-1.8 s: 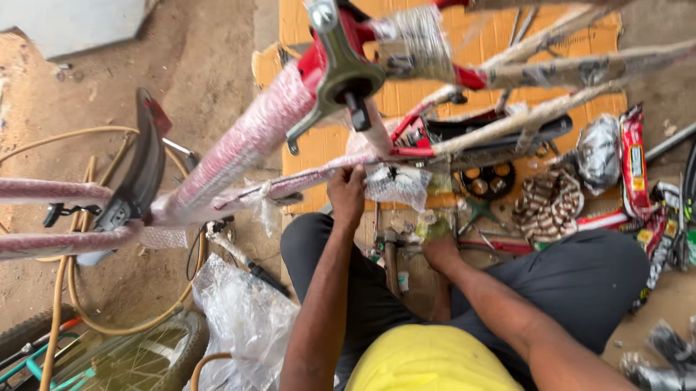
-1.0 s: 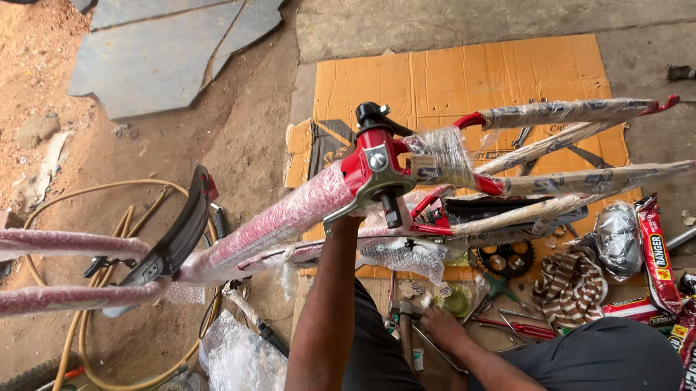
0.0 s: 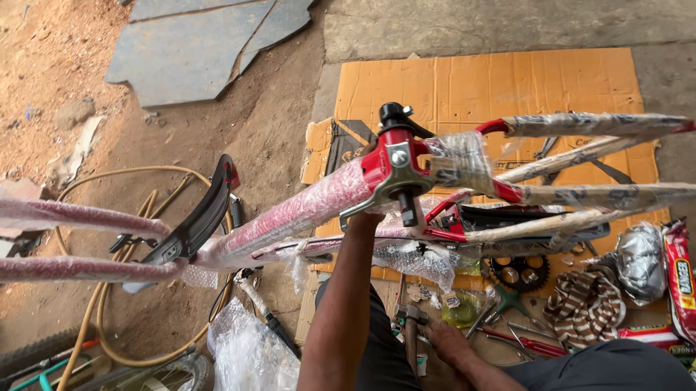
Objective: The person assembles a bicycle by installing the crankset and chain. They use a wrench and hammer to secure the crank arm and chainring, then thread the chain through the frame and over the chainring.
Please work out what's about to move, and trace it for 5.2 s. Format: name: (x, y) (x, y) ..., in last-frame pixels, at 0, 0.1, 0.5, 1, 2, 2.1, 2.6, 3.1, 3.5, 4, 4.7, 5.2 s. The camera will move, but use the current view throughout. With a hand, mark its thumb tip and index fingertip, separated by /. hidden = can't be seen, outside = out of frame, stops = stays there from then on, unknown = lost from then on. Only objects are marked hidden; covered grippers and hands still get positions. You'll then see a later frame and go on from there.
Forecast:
red bicycle frame in plastic wrap: (361, 180) (367, 180) (356, 211) (334, 249) (358, 222) (357, 216) (382, 197) (367, 190) (354, 196) (354, 196) (370, 211) (381, 220)
small silver wrench: hidden hidden hidden hidden (442, 340) (459, 344) (461, 140) (428, 119) (438, 141) (436, 133) (447, 154) (440, 148)
left hand: (392, 172)/(398, 162) (400, 153)/(409, 145) (413, 161)/(428, 158) (408, 169)/(434, 170) (417, 167)/(444, 162) (417, 167)/(441, 160) (420, 166)/(440, 159) (428, 173)/(446, 170) (433, 167)/(443, 198) (427, 166)/(443, 191) (424, 161)/(437, 177) (431, 162)/(443, 174)
right hand: (435, 342)/(427, 334) (436, 345)/(425, 334) (426, 340)/(414, 337) (429, 332)/(422, 327) (456, 353)/(450, 353) (486, 345)/(473, 343) (481, 143)/(471, 136) (439, 123)/(435, 119) (456, 135)/(447, 129) (445, 132)/(445, 129) (467, 140)/(463, 139) (447, 142)/(443, 141)

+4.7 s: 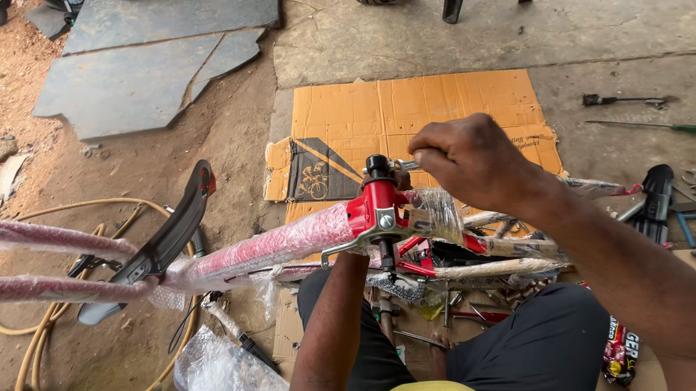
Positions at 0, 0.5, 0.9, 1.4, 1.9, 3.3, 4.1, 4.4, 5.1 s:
red bicycle frame in plastic wrap: (348, 220) (357, 224) (358, 214) (355, 226) (359, 217) (320, 203) stops
small silver wrench: (411, 165) (404, 160) (398, 156) (392, 152) (513, 201) hidden (404, 306) stops
black chainring with crank arm: hidden hidden hidden hidden hidden (469, 262) (472, 295) (429, 324) (405, 349)
left hand: (382, 173)/(395, 186) (388, 174)/(400, 183) (391, 175)/(403, 181) (394, 178)/(405, 182) (392, 201)/(400, 202) (425, 282)/(421, 275) (412, 274)/(408, 275) (426, 307)/(410, 302) (404, 323)/(401, 306)
right hand: (423, 153)/(419, 151) (408, 155)/(403, 154) (402, 96)/(392, 97) (367, 79)/(360, 87) (475, 178)/(486, 167) (431, 283)/(432, 282) (463, 281)/(475, 278) (430, 310)/(427, 316) (407, 340)/(414, 329)

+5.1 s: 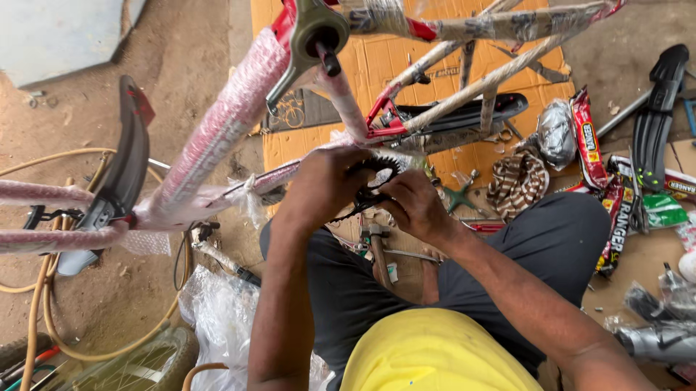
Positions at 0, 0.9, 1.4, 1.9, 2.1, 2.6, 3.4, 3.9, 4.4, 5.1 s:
red bicycle frame in plastic wrap: (270, 52) (270, 52) (270, 52) (270, 52) (270, 52) (260, 59) (174, 71) (225, 40) (248, 90) (239, 107)
black chainring with crank arm: (364, 187) (323, 57) (325, 33) (330, 33) (334, 34) (313, 52) stops
brown and white striped rag: (518, 182) (518, 182) (518, 182) (518, 182) (518, 182) (532, 168) stops
left hand: (367, 173)/(364, 159) (269, 139)/(278, 135) (330, 156)/(335, 161) (364, 170)/(365, 174) (376, 171)/(375, 174) (372, 109)/(348, 100) (318, 65)/(325, 83) (343, 70)/(339, 90) (364, 103)/(358, 107) (362, 118)/(357, 129)
right hand: (379, 201)/(384, 188) (340, 102)/(346, 88) (339, 84)/(341, 92) (344, 75)/(344, 92) (346, 80)/(340, 88) (454, 130)/(451, 130) (519, 145)/(516, 141) (476, 169)/(475, 161) (451, 143)/(461, 130) (463, 162)/(468, 154)

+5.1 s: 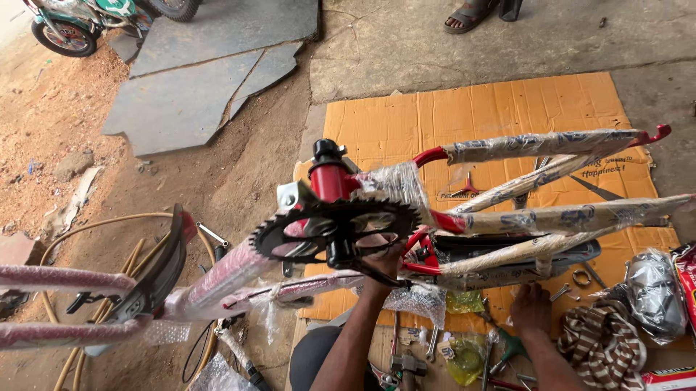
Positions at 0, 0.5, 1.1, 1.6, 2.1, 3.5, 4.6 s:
red bicycle frame in plastic wrap: (277, 234) (277, 236) (275, 299) stops
black chainring with crank arm: (337, 230) (337, 230) (337, 230) (337, 230) (337, 230) (337, 230) (355, 264)
small silver cotter pin: hidden hidden (412, 309) (404, 304) (399, 300) (372, 329) (392, 295)
left hand: (404, 240)/(397, 250) (409, 229)/(405, 240) (413, 309)/(408, 311) (401, 302)/(403, 318) (402, 303)/(404, 318) (373, 321)/(393, 319) (253, 301)/(273, 272)
right hand: (518, 293)/(526, 284) (453, 302)/(457, 295) (423, 305)/(417, 304) (421, 315)/(413, 311) (421, 315)/(413, 313) (377, 353)/(373, 341) (401, 311)/(416, 284)

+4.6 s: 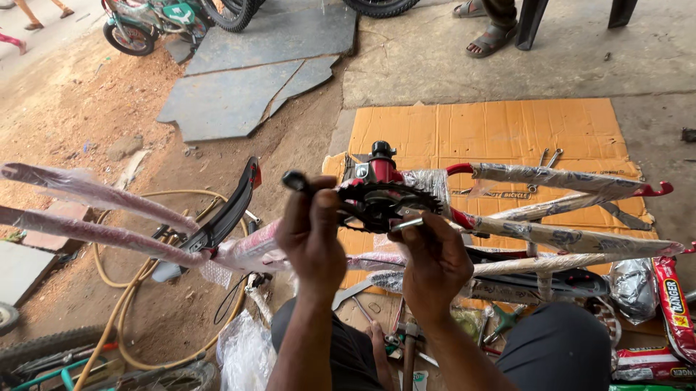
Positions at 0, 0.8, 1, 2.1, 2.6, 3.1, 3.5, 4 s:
black chainring with crank arm: (381, 205) (397, 202) (394, 198) (389, 196) (396, 197) (392, 205) (382, 217) (387, 210)
wooden-handled hammer: (410, 356) (410, 356) (410, 356) (411, 353) (455, 316) (511, 288) (442, 287) (462, 275)
small silver cotter pin: (408, 224) (403, 214) (397, 214) hidden hidden hidden hidden hidden
left hand: (321, 195)/(332, 184) (378, 187)/(377, 188) (365, 186)/(368, 190) (335, 223)/(342, 203) (348, 181)/(364, 195) (343, 191)/(355, 206) (350, 168)/(339, 184) (341, 176)/(331, 177)
right hand: (413, 236)/(426, 217) (411, 223)/(418, 212) (401, 223)/(406, 213) (392, 340)/(397, 347) (446, 340)/(440, 314) (510, 321)/(495, 294) (441, 307)/(439, 258) (472, 300)/(461, 266)

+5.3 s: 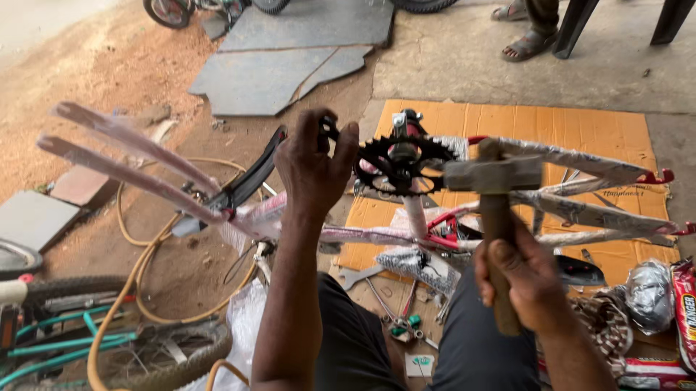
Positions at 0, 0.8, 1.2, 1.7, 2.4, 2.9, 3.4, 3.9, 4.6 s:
red bicycle frame in plastic wrap: (359, 179) (346, 180) (346, 180) (361, 183) (364, 176) (378, 184) stops
black chainring with crank arm: (402, 166) (379, 183) (361, 193) (406, 180) (413, 171) (420, 172) (427, 177) (413, 181) (426, 207)
wooden-handled hammer: (497, 223) (491, 156) (493, 154) (498, 159) (490, 156) (515, 257) (457, 253) (521, 194) (510, 195)
left hand: (352, 129)/(334, 123) (306, 207)/(279, 183) (371, 245)/(373, 226) (335, 199)/(337, 161) (376, 166)/(352, 161) (373, 100)/(353, 136) (401, 88)/(379, 121) (368, 109)/(351, 92) (356, 170)/(327, 148)
right hand: (497, 249)/(484, 210) (504, 185)/(501, 133) (504, 187)/(500, 134) (507, 187)/(502, 137) (499, 186)/(494, 138) (491, 258)/(519, 219) (451, 252)/(460, 232) (510, 217)/(534, 208) (508, 225)/(519, 194)

